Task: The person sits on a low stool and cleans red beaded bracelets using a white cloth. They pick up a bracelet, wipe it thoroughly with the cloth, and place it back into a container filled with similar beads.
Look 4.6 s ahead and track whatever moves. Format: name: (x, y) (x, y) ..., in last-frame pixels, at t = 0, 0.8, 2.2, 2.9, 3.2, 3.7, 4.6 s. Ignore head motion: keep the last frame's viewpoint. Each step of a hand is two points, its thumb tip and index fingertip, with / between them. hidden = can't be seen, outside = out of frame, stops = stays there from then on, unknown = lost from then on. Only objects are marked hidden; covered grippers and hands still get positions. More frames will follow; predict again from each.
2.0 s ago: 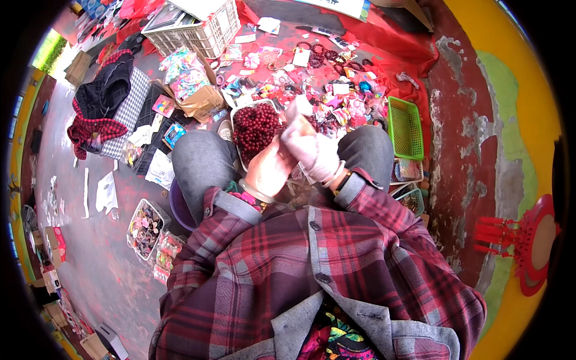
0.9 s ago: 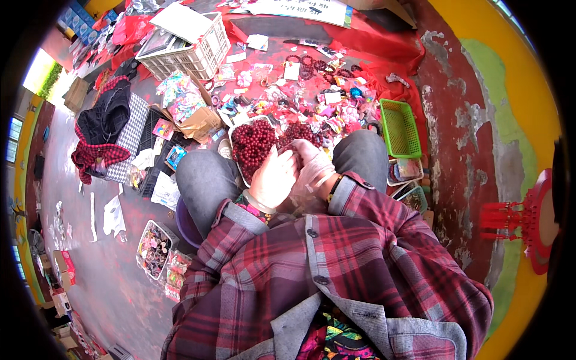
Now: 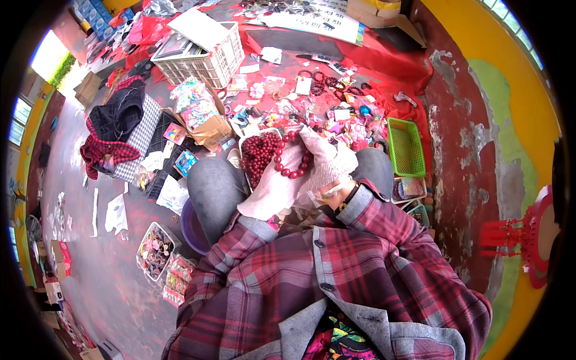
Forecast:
pinkish-white cloth: (301, 178) (289, 161) (284, 174) (282, 173) (274, 191) (275, 187) (284, 171)
red beaded bracelet: (292, 156) (272, 146) hidden hidden hidden hidden (296, 177)
left hand: (311, 166)/(317, 154) (295, 148)/(282, 127) (312, 166)/(295, 138) (309, 171)/(287, 138) (270, 152)/(281, 140) (278, 157)/(274, 141) (279, 152)/(293, 138)
right hand: (308, 131)/(297, 130) (340, 135)/(320, 127) (279, 148)/(277, 141) (275, 152)/(275, 143) (262, 175)/(257, 152) (265, 174)/(263, 152) (280, 142)/(282, 142)

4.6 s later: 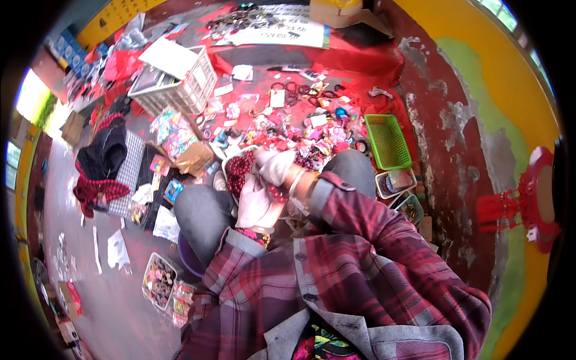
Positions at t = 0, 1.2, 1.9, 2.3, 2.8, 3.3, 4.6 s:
pinkish-white cloth: (265, 187) (284, 174) (263, 205) (263, 210) (264, 210) (265, 210) (269, 195)
red beaded bracelet: (275, 192) (258, 182) hidden hidden hidden hidden hidden
left hand: (255, 170)/(267, 155) (242, 169)/(257, 158) (245, 171)/(259, 159) (242, 175)/(261, 163) (242, 179)/(257, 164) (245, 180)/(257, 164) (252, 171)/(269, 158)
right hand: (258, 160)/(260, 159) (313, 142)/(299, 143) (253, 187)/(249, 170) (253, 195)/(247, 177) (248, 190)/(243, 170) (250, 200)/(245, 179) (259, 170)/(256, 153)

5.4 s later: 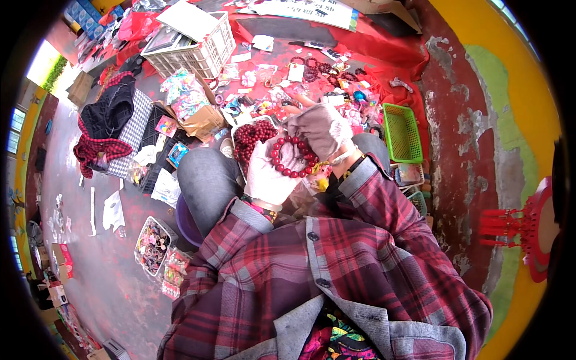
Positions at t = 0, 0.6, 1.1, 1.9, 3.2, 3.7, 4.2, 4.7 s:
pinkish-white cloth: (304, 142) (251, 164) (255, 174) (270, 156) (291, 159) (350, 113) (298, 153) (302, 159)
red beaded bracelet: (293, 157) (264, 147) (273, 152) (315, 138) (270, 143) (269, 142) (276, 154) (281, 162)
left hand: (274, 138)/(290, 131) (247, 127)/(265, 119) (249, 135)/(274, 127) (280, 179)/(277, 165) (267, 143)/(275, 134) (259, 141)/(261, 132) (284, 158)/(282, 137) (282, 149)/(284, 151)
right hand: (318, 103)/(296, 99) (320, 172)/(319, 172) (291, 167)/(286, 152) (334, 120)/(319, 123) (317, 153)/(307, 140) (372, 99)/(347, 86) (302, 140)/(290, 121) (301, 138)/(291, 137)

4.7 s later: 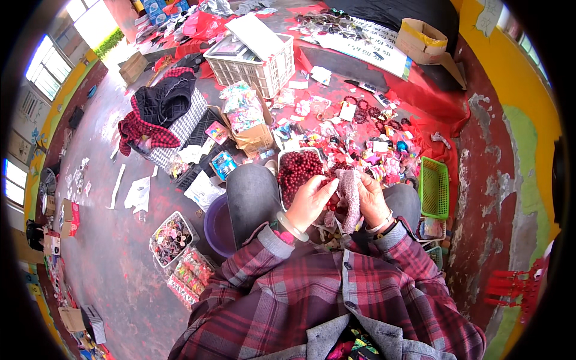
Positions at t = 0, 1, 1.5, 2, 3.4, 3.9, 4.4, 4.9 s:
pinkish-white cloth: (349, 198) (359, 197) (361, 189) (360, 196) (352, 203) (350, 208) stops
red beaded bracelet: (330, 196) (340, 218) (331, 192) (334, 205) (330, 215) (325, 186) (331, 196) (330, 192)
left hand: (335, 185)/(335, 187) (341, 193)/(345, 203) (313, 174)/(328, 181) (325, 186)/(336, 196) (329, 190)/(338, 200) (312, 179)/(324, 184) (334, 195)/(339, 203) (315, 181)/(325, 181)
right hand: (352, 179)/(343, 175) (363, 176)/(349, 179) (366, 169)/(349, 166) (362, 176)/(348, 172) (357, 187)/(343, 180) (359, 198)/(335, 185) (355, 199)/(345, 190) (360, 199)/(342, 186)

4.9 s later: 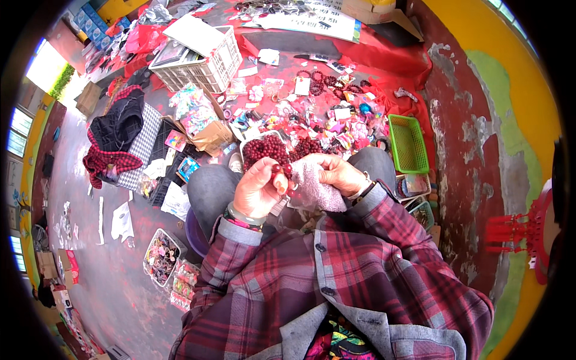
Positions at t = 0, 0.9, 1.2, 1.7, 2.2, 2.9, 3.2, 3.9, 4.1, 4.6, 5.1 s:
pinkish-white cloth: (313, 187) (311, 186) (309, 192) (334, 175) (327, 177) (311, 182) (309, 182) (311, 183) (309, 183) (311, 184) (315, 182)
red beaded bracelet: (284, 175) (275, 166) (256, 160) (240, 135) (261, 122) (265, 136) hidden hidden hidden hidden hidden
left hand: (265, 169)/(276, 165) (256, 160)/(272, 167) (226, 155)/(244, 158) (239, 144)/(245, 140) (257, 126)/(255, 122) (265, 136)/(261, 130) (263, 137)/(260, 131) (246, 132)/(246, 137) (254, 144)/(252, 144) (317, 168)/(316, 162) (313, 172)/(312, 170)
right hand: (317, 175)/(297, 166) (312, 175)/(290, 165) (303, 178)/(292, 171) (329, 160)/(322, 156) (321, 165)/(314, 162) (310, 179)/(304, 175) (308, 180)/(303, 175) (309, 180)/(304, 176) (308, 178)/(303, 176) (313, 180)/(308, 181) (317, 176)/(312, 176)

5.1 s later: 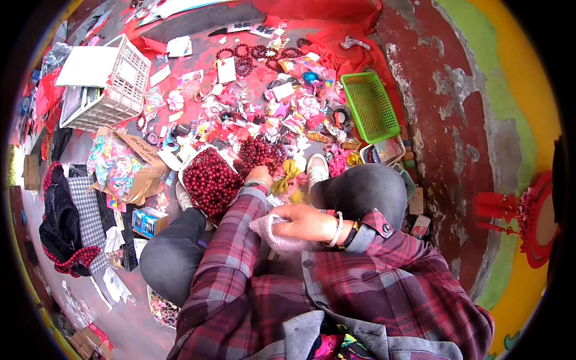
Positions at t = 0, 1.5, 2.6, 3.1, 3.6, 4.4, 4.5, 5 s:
pinkish-white cloth: (275, 234) (208, 187) (213, 184) (205, 191) (206, 190) (240, 142) (228, 162) (233, 172)
red beaded bracelet: (268, 167) hidden hidden hidden hidden (199, 179) (199, 178) (220, 195)
left hand: (267, 175)/(266, 172) (183, 171)/(199, 148) (196, 170)/(207, 145) (214, 168)/(214, 142) (209, 169)/(218, 142) (180, 166)/(176, 149) (191, 166)/(186, 143) (209, 161)/(200, 142)
right hand: (275, 229)/(269, 225) (203, 168)/(185, 137) (208, 162)/(191, 135) (205, 162)/(192, 140) (206, 158)/(192, 141) (257, 98)/(216, 113) (231, 127)/(206, 134) (222, 144)/(213, 138)

